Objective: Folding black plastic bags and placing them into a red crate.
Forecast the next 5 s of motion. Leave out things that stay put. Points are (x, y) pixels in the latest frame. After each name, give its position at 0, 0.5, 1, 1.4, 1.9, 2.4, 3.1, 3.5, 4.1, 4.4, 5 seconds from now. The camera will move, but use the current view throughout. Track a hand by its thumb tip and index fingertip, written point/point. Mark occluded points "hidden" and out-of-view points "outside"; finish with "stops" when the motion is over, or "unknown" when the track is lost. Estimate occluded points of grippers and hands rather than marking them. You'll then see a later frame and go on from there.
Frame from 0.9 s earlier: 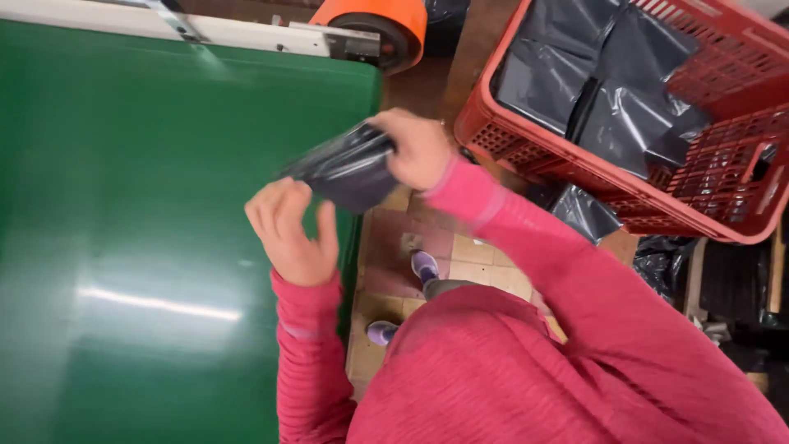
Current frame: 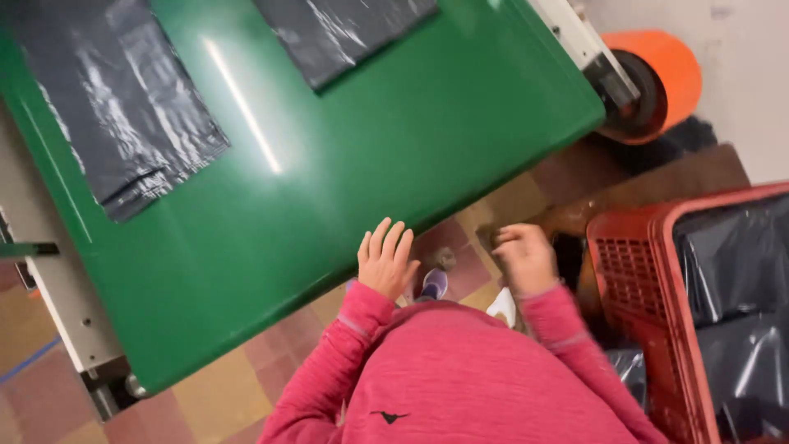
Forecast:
black plastic bag: (345, 27) (382, 128) (383, 110) (366, 93) (371, 60) (383, 67) (383, 75) (400, 108) (416, 103) (423, 117) (452, 164)
left hand: (415, 262)/(408, 232) (390, 252)/(386, 231) (291, 110)/(289, 103) (283, 79)/(273, 82) (325, 155)/(320, 161) (403, 123)/(385, 78) (397, 103)/(400, 91) (288, 115)/(334, 102) (402, 111)/(371, 80) (384, 185)/(378, 171) (416, 157)/(409, 147)
right hand: (507, 247)/(509, 233) (461, 246)/(454, 237) (455, 118)/(454, 102) (445, 100)/(460, 93) (461, 88)/(474, 73) (463, 102)/(474, 76) (418, 25)/outside (476, 112)/(465, 106) (424, 104)/(432, 62) (422, 163)/(419, 139) (469, 180)/(470, 179)

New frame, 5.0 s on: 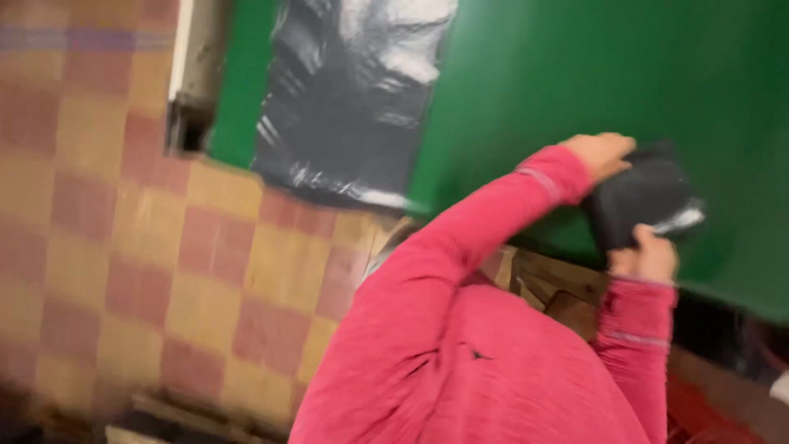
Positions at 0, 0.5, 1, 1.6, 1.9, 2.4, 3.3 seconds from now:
black plastic bag: (644, 201) (589, 190) stops
black plastic bag: (351, 80) (351, 80) (389, 102) (356, 46) (367, 52) (364, 47) (369, 90)
left hand: (623, 169)/(621, 153) (302, 229)/(310, 238) (313, 176)/(313, 179) (259, 34)/(275, 41) (303, 4)/outside (331, 11)/(341, 8) (318, 144)/(320, 140)
right hand: (640, 227)/(638, 225) (420, 272)/(419, 259) (418, 208)/(425, 200) (462, 93)/(456, 78) (437, 16)/(450, 11) outside (334, 148)/(325, 118)

